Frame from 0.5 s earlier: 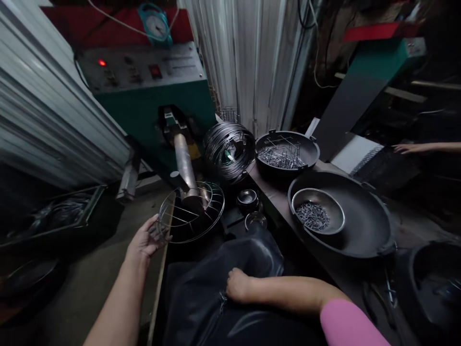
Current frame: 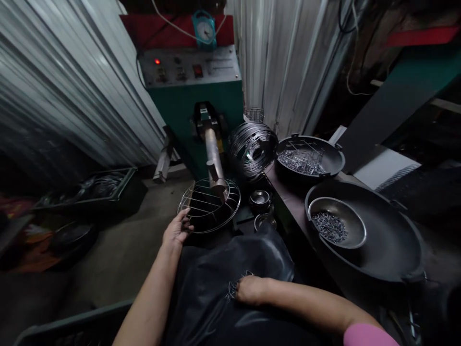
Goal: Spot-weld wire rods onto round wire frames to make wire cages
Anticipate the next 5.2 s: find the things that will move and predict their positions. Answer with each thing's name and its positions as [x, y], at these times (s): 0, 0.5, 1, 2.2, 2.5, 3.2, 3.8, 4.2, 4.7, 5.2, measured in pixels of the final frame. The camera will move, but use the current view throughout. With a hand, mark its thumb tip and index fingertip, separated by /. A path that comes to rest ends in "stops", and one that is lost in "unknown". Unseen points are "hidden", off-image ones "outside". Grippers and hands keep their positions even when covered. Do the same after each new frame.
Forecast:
bunch of short wire rods: [238, 286] [236, 283] [236, 283] [236, 283] [236, 283] [236, 283] [236, 283] [228, 288] [242, 279] [235, 292]
left hand: [192, 209]/[184, 215] [188, 209]/[179, 215] [192, 210]/[183, 214] [191, 208]/[183, 212] [192, 206]/[185, 212] [193, 202]/[186, 211] [186, 206]/[186, 211] [210, 279]/[208, 269] [215, 282]/[216, 272] [229, 292]/[237, 285]
right hand: [245, 299]/[245, 300] [255, 251]/[251, 251] [229, 216]/[228, 216] [228, 212]/[226, 212] [229, 211]/[226, 211] [227, 206]/[224, 206] [235, 229]/[233, 223] [233, 291]/[235, 279] [228, 293]/[231, 296] [238, 294]/[238, 295]

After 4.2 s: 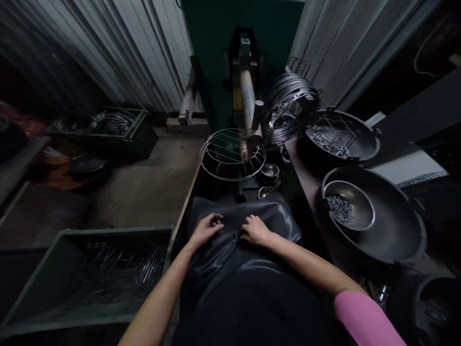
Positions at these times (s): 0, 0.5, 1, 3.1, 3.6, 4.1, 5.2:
bunch of short wire rods: [238, 235] [250, 232] [246, 240] [247, 234] stops
left hand: [225, 225]/[223, 217] [227, 229]/[229, 222] [240, 238]/[246, 235] [217, 150]/[211, 149] [218, 151]/[210, 153] unknown
right hand: [241, 239]/[243, 231] [236, 240]/[237, 243] [247, 242]/[246, 243] [280, 214]/[276, 206] unknown

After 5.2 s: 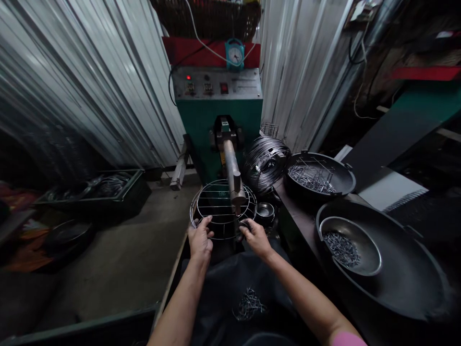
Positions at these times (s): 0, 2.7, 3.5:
left hand: [211, 216]/[200, 220] [203, 205]/[198, 211] [205, 208]/[197, 215]

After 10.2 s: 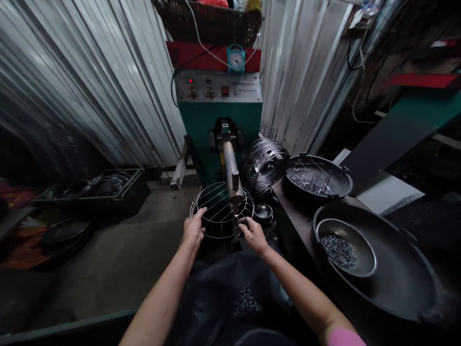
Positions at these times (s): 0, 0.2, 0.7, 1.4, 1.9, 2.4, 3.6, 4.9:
round wire cage frame: [222, 210] [221, 208] [221, 211] [223, 213] [217, 219] [214, 218] [217, 212] [218, 216]
left hand: [207, 207]/[200, 218] [207, 208]/[201, 217] [206, 208]/[201, 219] [198, 207]/[197, 217] [198, 221]/[193, 228] [198, 221]/[191, 229] [201, 214]/[194, 221] [193, 212]/[193, 220]
right hand: [239, 224]/[238, 224] [240, 224]/[238, 223] [249, 222]/[246, 222] [277, 265]/[272, 256] [274, 264]/[268, 253] [267, 244]/[266, 242] [238, 224]/[238, 224] unknown

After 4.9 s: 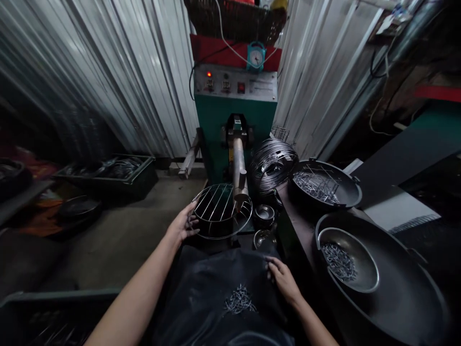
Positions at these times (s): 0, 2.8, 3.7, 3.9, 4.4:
left hand: [196, 203]/[196, 211] [204, 206]/[196, 210] stops

